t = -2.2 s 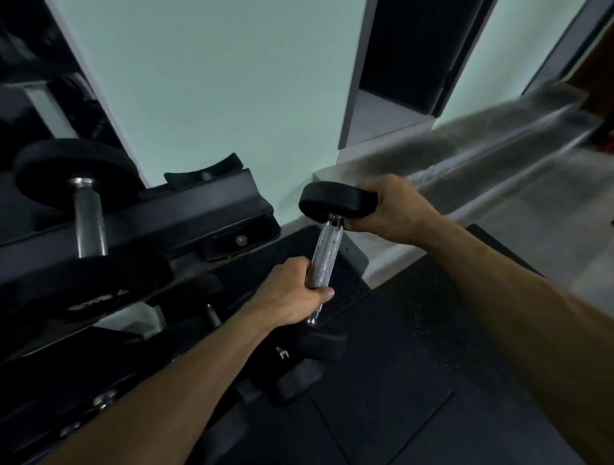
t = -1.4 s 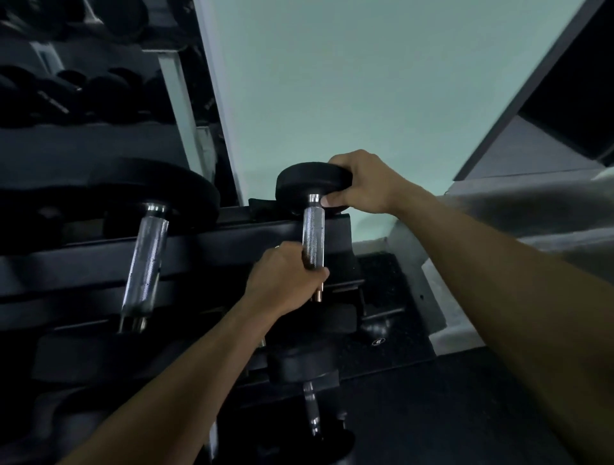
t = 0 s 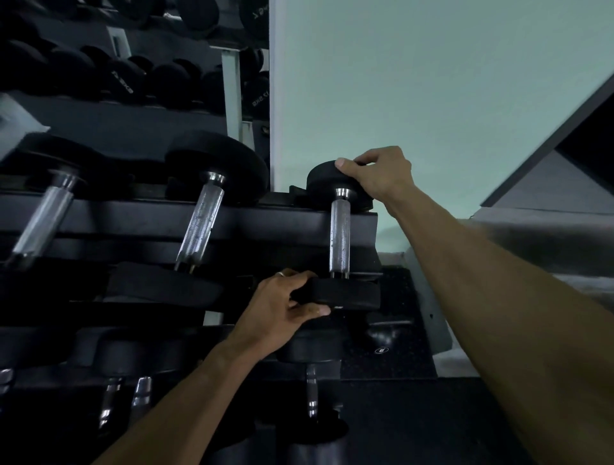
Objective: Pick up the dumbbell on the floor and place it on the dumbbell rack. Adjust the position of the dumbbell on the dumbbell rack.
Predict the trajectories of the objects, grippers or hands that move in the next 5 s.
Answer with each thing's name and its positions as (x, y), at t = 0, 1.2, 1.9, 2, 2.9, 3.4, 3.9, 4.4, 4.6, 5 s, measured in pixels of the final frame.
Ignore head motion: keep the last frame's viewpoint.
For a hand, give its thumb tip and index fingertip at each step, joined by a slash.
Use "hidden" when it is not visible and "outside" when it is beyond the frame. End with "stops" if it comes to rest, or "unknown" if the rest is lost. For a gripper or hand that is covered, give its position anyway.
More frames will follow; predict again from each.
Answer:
large black dumbbell with chrome handle: (200, 227) (200, 227) (202, 224) (202, 225) (199, 223) (204, 208) stops
small black dumbbell with chrome handle: (43, 222) (43, 222) (43, 222) (43, 222) (43, 222) (43, 222) (41, 222) (46, 224) (42, 223) (9, 221)
left hand: (328, 308)/(324, 279) (161, 322)/(155, 259) (164, 307)/(162, 268) (166, 307)/(164, 269) (164, 310)/(158, 267) outside outside outside outside outside
right hand: (338, 158)/(349, 167) (258, 266)/(286, 231) (183, 313)/(205, 285) (186, 313)/(204, 285) (178, 312)/(206, 277) (54, 252)/(102, 215) (58, 167)/(87, 135) (57, 164)/(76, 138) (52, 163)/(71, 135) (11, 164)/(44, 123)

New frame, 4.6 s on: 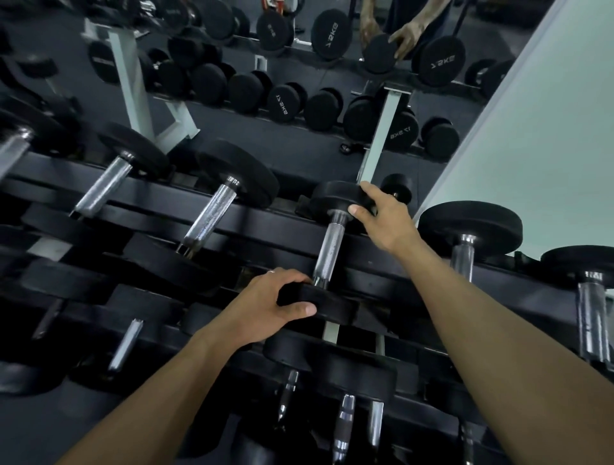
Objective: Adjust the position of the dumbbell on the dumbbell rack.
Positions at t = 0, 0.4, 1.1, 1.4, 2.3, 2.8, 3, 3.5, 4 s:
small black dumbbell with chrome handle: (330, 251) (326, 251) (313, 249) stops
large black dumbbell with chrome handle: (209, 218) (209, 218) (208, 219) (206, 213) (204, 212) (199, 225) stops
left hand: (314, 306)/(313, 281) (304, 304)/(292, 268) (176, 286)/(173, 238) (172, 274)/(168, 236) (175, 269)/(164, 242) (77, 228)/(79, 199) (51, 233)/(23, 192) (70, 231)/(39, 193) (74, 228)/(42, 197)
right hand: (351, 206)/(359, 182) (342, 207)/(362, 176) (241, 180)/(259, 158) (240, 175)/(255, 158) (230, 168)/(241, 144) (118, 157)/(137, 124) (111, 159)/(134, 128) (122, 148)/(134, 127) (115, 142)/(126, 121)

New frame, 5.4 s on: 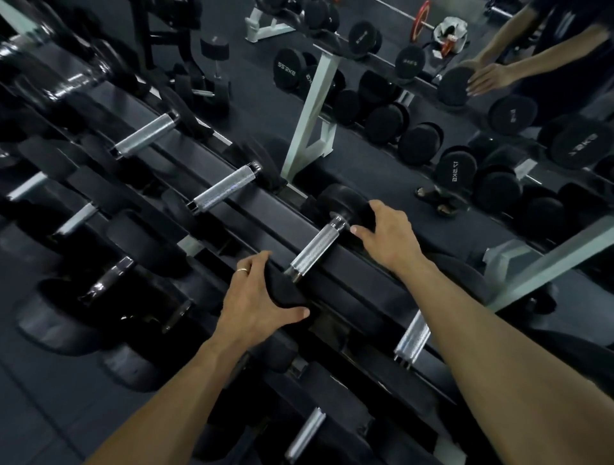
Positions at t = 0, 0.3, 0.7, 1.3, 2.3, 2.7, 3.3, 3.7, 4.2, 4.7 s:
medium black dumbbell with chrome handle: (318, 247) (314, 247) (314, 245) (293, 254) (293, 254) (293, 254) hidden hidden hidden hidden
left hand: (309, 311)/(271, 249) (313, 311)/(270, 249) (308, 306)/(263, 243) (194, 228)/(172, 181) (203, 226)/(180, 187) (183, 213)/(159, 176) (108, 168)/(89, 126) (111, 165)/(92, 131) (113, 164)/(91, 130) (34, 102)/(20, 76)
right hand: (353, 228)/(364, 216) (348, 222)/(360, 208) (344, 219)/(358, 211) (253, 176)/(276, 154) (250, 158)/(256, 157) (224, 140)/(238, 121) (169, 112)/(182, 108) (172, 108)/(181, 107) (170, 107)/(180, 107) (93, 70)/(121, 63)

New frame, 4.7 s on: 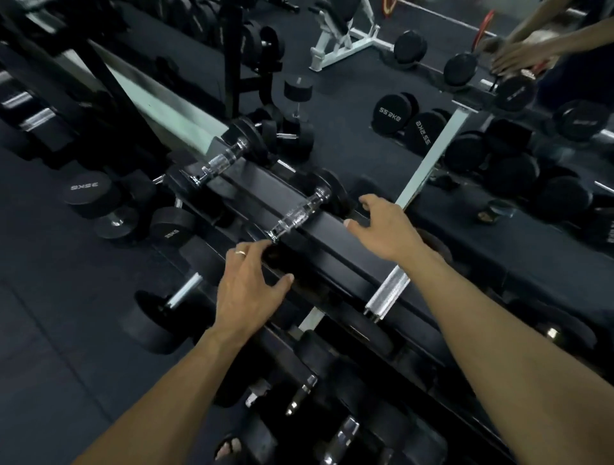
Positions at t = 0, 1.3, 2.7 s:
small black dumbbell with contoured handle: (298, 215) (294, 215) (273, 216)
left hand: (292, 273)/(269, 237) (283, 261)/(254, 217) (206, 193)/(185, 163)
right hand: (345, 221)/(360, 201) (320, 190)/(327, 186) (248, 141)/(256, 141)

